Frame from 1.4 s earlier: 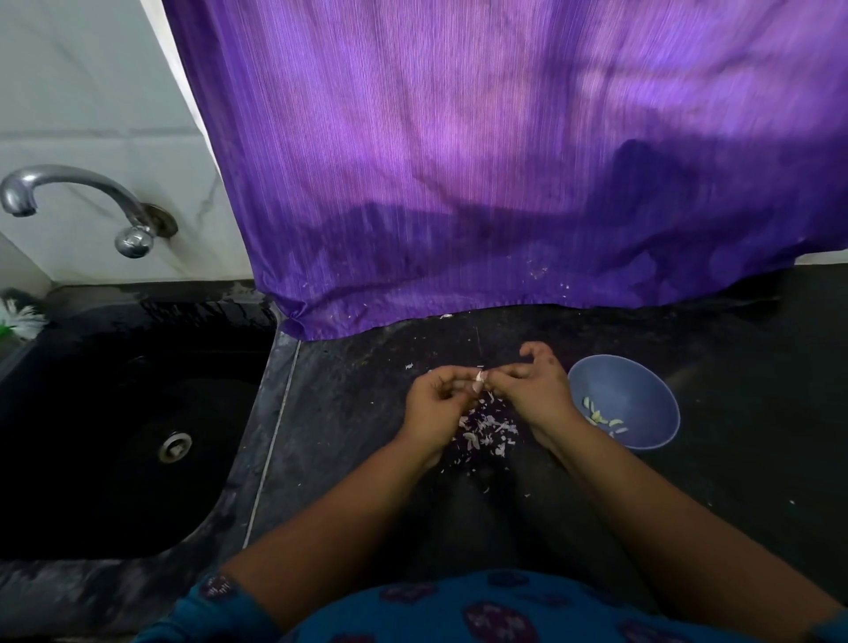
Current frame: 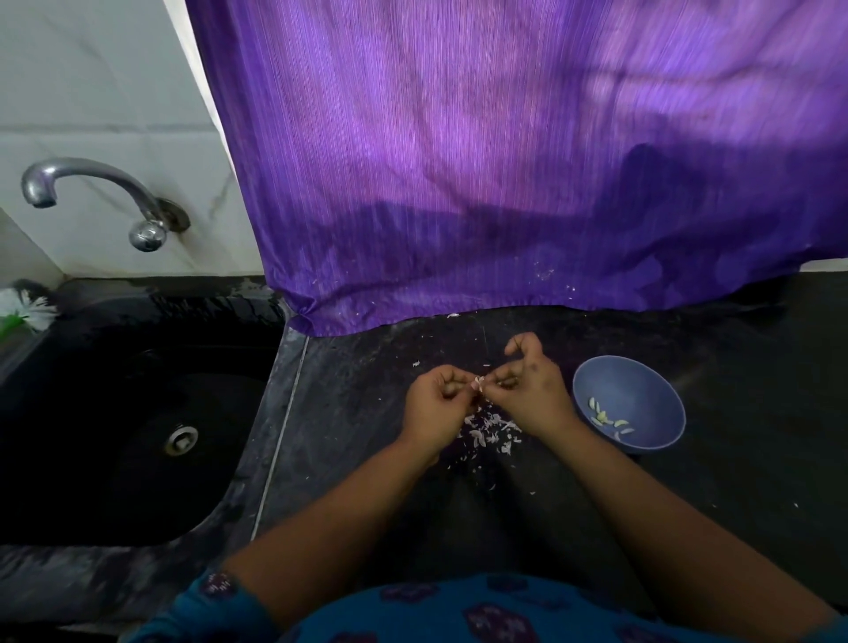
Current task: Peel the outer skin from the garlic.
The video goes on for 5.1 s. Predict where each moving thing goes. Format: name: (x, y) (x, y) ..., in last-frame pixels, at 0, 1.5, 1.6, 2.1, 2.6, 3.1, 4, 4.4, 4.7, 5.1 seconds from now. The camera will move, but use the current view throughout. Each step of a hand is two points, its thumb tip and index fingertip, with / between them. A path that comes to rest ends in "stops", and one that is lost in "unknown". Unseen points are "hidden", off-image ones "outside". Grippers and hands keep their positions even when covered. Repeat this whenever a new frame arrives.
small garlic clove: (478, 383) (488, 379) (490, 378) (490, 382) (505, 377) (517, 379) (510, 381) (517, 372) (514, 371) (510, 377)
left hand: (475, 386)/(479, 384) (483, 378)/(484, 378) (484, 376)/(485, 375) (490, 382)/(488, 379) (501, 378)/(505, 375) (511, 377)/(517, 373) (509, 386)/(507, 376) (506, 381)/(511, 374) (510, 375)/(513, 371) (505, 375)/(507, 376)
right hand: (478, 384)/(502, 353) (494, 383)/(492, 373) (493, 379)/(492, 377) (496, 381)/(496, 384) (509, 377)/(503, 380) (522, 370)/(512, 377) (510, 383)/(511, 377) (526, 371)/(517, 376) (520, 369)/(508, 383) (513, 374)/(511, 378)

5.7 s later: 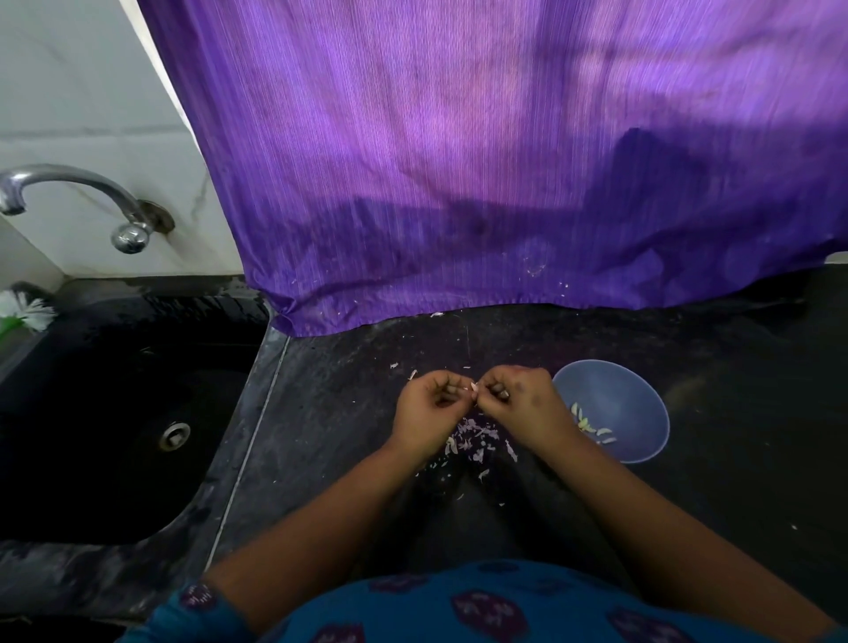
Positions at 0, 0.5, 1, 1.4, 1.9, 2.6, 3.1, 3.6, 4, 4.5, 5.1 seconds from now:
small garlic clove: (473, 388) (473, 382) hidden hidden hidden (464, 405) (460, 403) (463, 404) (469, 392) (461, 394) (461, 395)
left hand: (470, 397)/(475, 388) (465, 390)/(472, 384) (447, 396)/(450, 390) (446, 425)/(434, 448) (434, 439)/(440, 426) (463, 414)/(469, 404) (456, 408)/(461, 401) (450, 404)/(462, 401) (452, 400)/(464, 394) (457, 395)/(464, 396) (454, 396)/(460, 401)
right hand: (477, 392)/(477, 392) (492, 377)/(481, 387) (506, 390)/(498, 382) (475, 451)/(466, 464) (456, 459)/(449, 452) (491, 396)/(483, 392) (464, 401)/(458, 388) (467, 403)/(466, 398) (473, 392)/(470, 390) (464, 394)/(466, 382) (463, 398)/(455, 389)

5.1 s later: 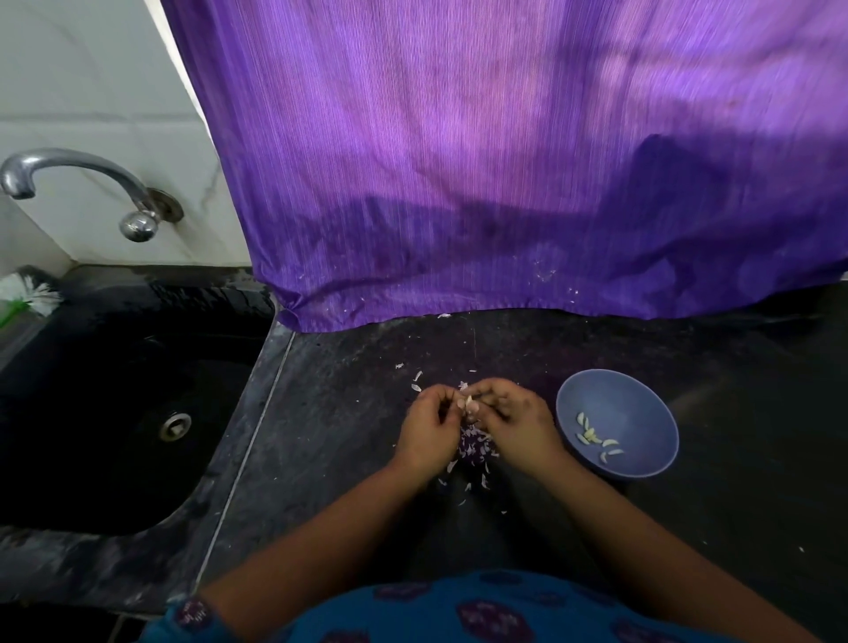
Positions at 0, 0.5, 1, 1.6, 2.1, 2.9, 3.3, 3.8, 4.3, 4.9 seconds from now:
small garlic clove: (468, 400) (476, 391) (473, 392) (472, 392) (476, 394) (493, 401) (585, 409) hidden hidden hidden
left hand: (461, 401)/(467, 406) (471, 411)/(450, 432) (467, 397)/(466, 403) (452, 393)/(461, 413) (475, 398)/(474, 402) (495, 404)/(490, 419) (506, 436)/(496, 461) (442, 452)/(435, 446) (434, 416)/(428, 396) (430, 417)/(416, 420)
right hand: (470, 404)/(463, 394) (479, 392)/(478, 384) (475, 397)/(470, 402) (477, 399)/(470, 394) (482, 393)/(474, 390) (496, 404)/(495, 399) (592, 406)/(583, 401) (504, 417)/(495, 412) (478, 413)/(460, 394) (487, 405)/(488, 403)

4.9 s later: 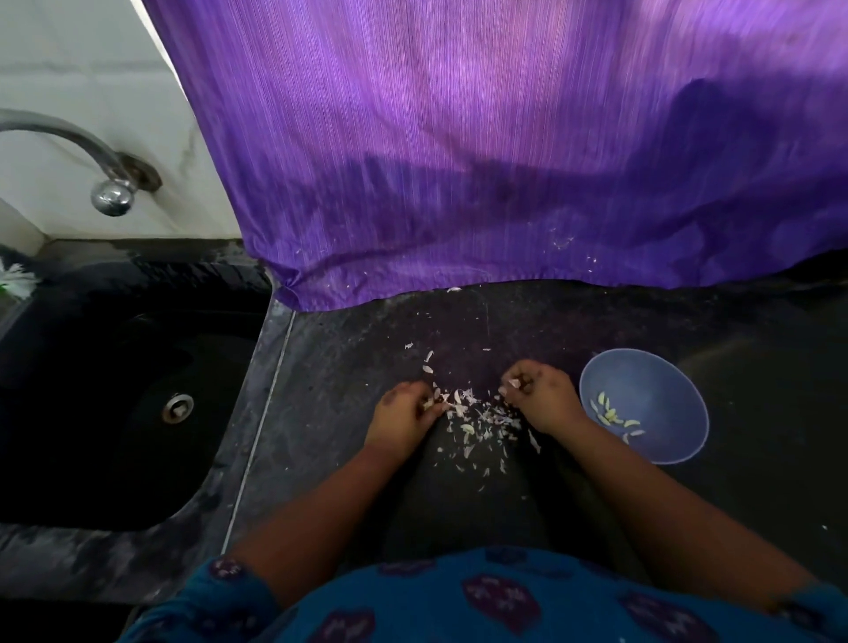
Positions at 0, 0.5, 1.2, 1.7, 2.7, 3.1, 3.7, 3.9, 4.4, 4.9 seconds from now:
small garlic clove: (514, 383) (491, 398) (476, 395) (474, 391) (482, 378) (473, 370) (474, 367) (475, 368) (476, 373) (473, 376)
left hand: (445, 402)/(430, 404) (462, 402)/(459, 381) (470, 401)/(478, 399) (468, 397)/(477, 391) (478, 381)/(481, 376) (471, 375)/(474, 365) (471, 374)/(473, 369) (470, 376)/(474, 371) (470, 384)/(476, 378) (471, 387)/(473, 380)
right hand: (504, 387)/(505, 386) (494, 399)/(492, 394) (480, 396)/(475, 386) (477, 391)/(479, 388) (486, 378)/(489, 378) (478, 369)/(477, 369) (480, 366)/(473, 370) (479, 368)/(473, 372) (479, 373)/(476, 375) (479, 376)/(474, 380)

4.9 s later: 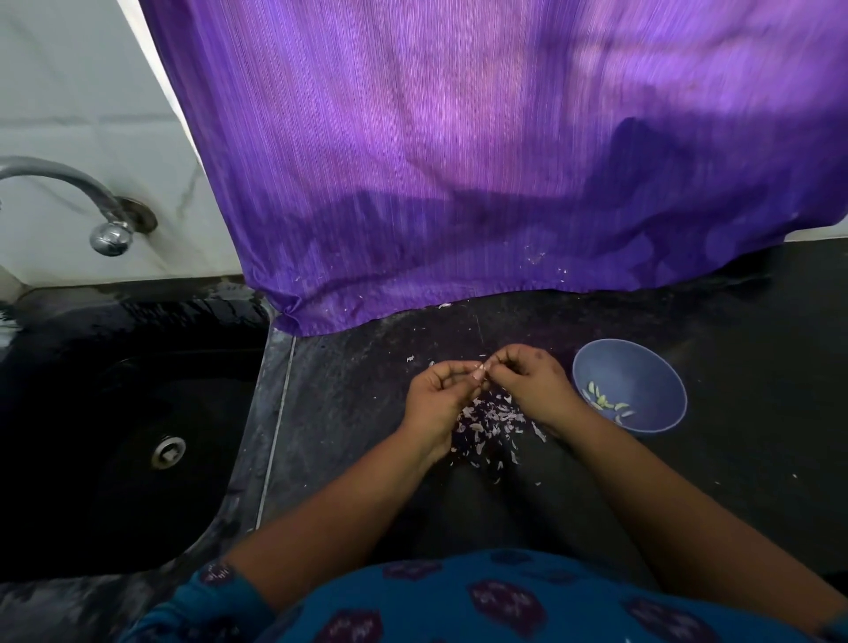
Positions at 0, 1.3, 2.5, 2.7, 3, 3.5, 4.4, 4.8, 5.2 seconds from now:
left hand: (482, 378)/(483, 371) (483, 376)/(486, 367) (488, 364)/(487, 344) (488, 361)/(495, 354) (485, 359)/(487, 356) (480, 362)/(487, 355) (491, 363)/(497, 361) (493, 363)/(496, 355) (485, 358)/(488, 347)
right hand: (488, 368)/(484, 372) (488, 372)/(484, 363) (489, 359)/(491, 363) (490, 354)/(490, 358) (491, 354)/(491, 358) (508, 354)/(490, 345) (494, 352)/(491, 356) (501, 348)/(496, 353) (490, 353)/(486, 357)

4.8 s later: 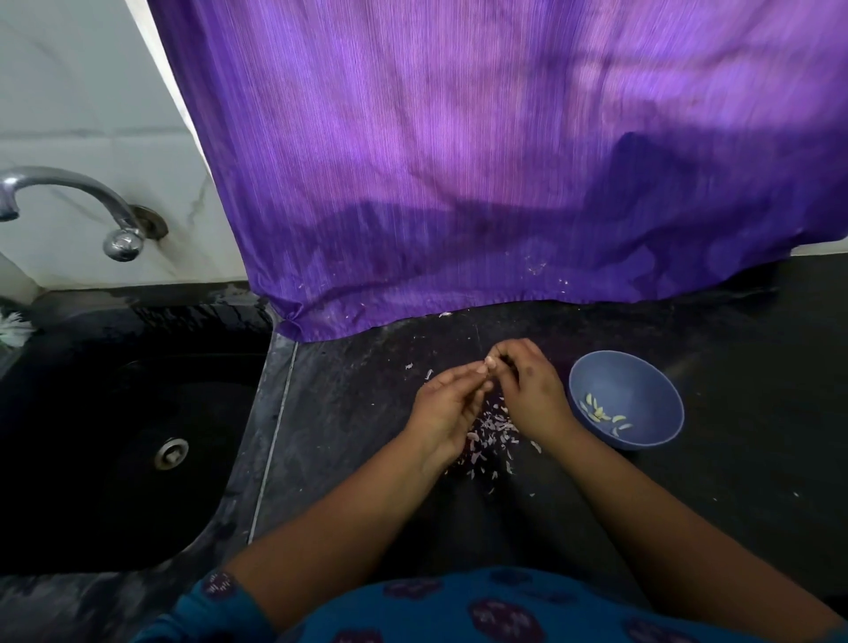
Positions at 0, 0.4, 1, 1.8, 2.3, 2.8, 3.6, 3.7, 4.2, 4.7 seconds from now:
small garlic clove: (486, 366) (476, 364) (473, 364) (481, 365) (484, 365) (481, 369) (472, 384) (473, 383) (471, 394) (492, 395)
left hand: (486, 373)/(490, 365) (479, 368)/(482, 357) (473, 371)/(479, 357) (477, 370)/(479, 364) (477, 377)/(480, 360) (483, 377)/(476, 359) (471, 384)/(465, 358) (471, 385)/(464, 358) (474, 392)/(465, 373) (487, 394)/(481, 375)
right hand: (495, 358)/(490, 363) (484, 363)/(481, 367) (500, 372)/(496, 348) (491, 360)/(486, 369) (490, 359)/(485, 367) (487, 363)/(483, 371) (518, 391)/(486, 377) (522, 388)/(493, 376) (469, 405)/(472, 388) (495, 394)/(498, 382)

